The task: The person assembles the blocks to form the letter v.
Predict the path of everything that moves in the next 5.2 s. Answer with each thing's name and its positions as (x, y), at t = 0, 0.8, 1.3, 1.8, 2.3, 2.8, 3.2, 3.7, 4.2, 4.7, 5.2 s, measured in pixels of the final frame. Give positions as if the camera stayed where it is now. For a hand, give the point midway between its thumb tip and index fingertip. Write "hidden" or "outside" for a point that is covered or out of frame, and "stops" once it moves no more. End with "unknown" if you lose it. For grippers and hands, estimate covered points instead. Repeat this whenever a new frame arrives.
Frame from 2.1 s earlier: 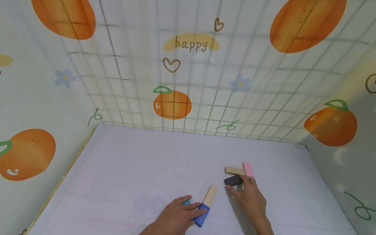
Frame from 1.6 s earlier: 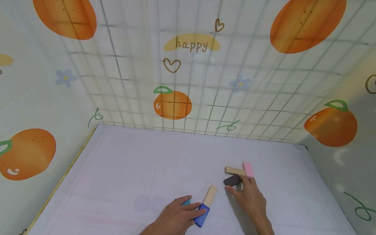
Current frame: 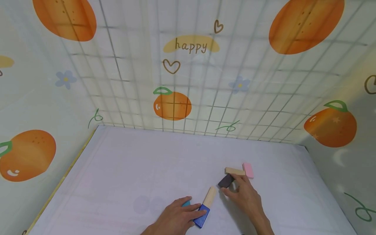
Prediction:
dark brown block: (226, 181) (223, 183) (221, 182) (220, 181) stops
right hand: (236, 179) (233, 180) (232, 179) (230, 178) stops

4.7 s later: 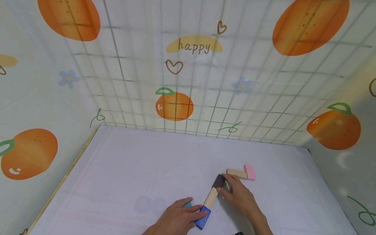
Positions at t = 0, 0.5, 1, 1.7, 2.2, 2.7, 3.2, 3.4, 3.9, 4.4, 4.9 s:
left hand: (213, 216) (213, 216) (213, 215) (213, 210) (212, 191) (220, 176) (229, 164) (231, 161) (235, 158) (242, 161) (244, 166)
right hand: (230, 179) (230, 179) (231, 181) (227, 192) (223, 202) (220, 204) (220, 204) (220, 205) stops

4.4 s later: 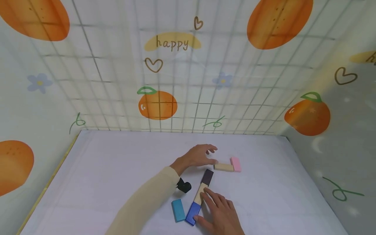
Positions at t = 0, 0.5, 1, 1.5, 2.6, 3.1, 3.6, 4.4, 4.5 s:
plain wooden block: (224, 167) (224, 167) (224, 167) (224, 167) (220, 164) (213, 162) (204, 162) (188, 162) (185, 162)
left hand: (227, 154) (230, 159) (230, 161) (231, 164) (226, 161) (220, 160) (212, 159) (196, 157) (194, 157)

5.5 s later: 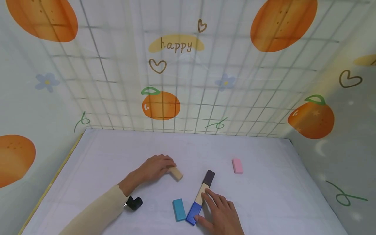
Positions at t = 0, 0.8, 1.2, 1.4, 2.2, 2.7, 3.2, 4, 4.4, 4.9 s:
plain wooden block: (176, 172) (173, 181) (172, 180) (172, 180) (174, 179) (176, 183) (177, 186) (178, 188) stops
left hand: (185, 166) (184, 173) (184, 172) (186, 174) (188, 175) (192, 178) (193, 181) stops

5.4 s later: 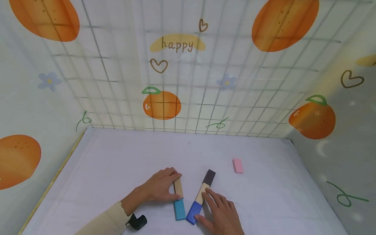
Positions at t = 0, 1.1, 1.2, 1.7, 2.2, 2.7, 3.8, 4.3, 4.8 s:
left hand: (194, 182) (194, 181) (194, 181) (192, 188) (193, 195) stops
right hand: (209, 201) (209, 202) (209, 202) (210, 201) (223, 189) (240, 181) (250, 168) stops

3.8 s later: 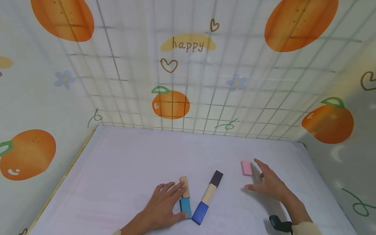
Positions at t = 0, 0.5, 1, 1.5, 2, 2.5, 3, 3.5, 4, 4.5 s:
pink block: (247, 168) (247, 168) (247, 168) (247, 168) (246, 168) (246, 168) (246, 168) (243, 163) (235, 158) (225, 156)
right hand: (258, 171) (256, 172) (256, 170) (255, 168) (255, 167) (255, 167) (255, 166) (252, 161) (244, 157) (234, 155)

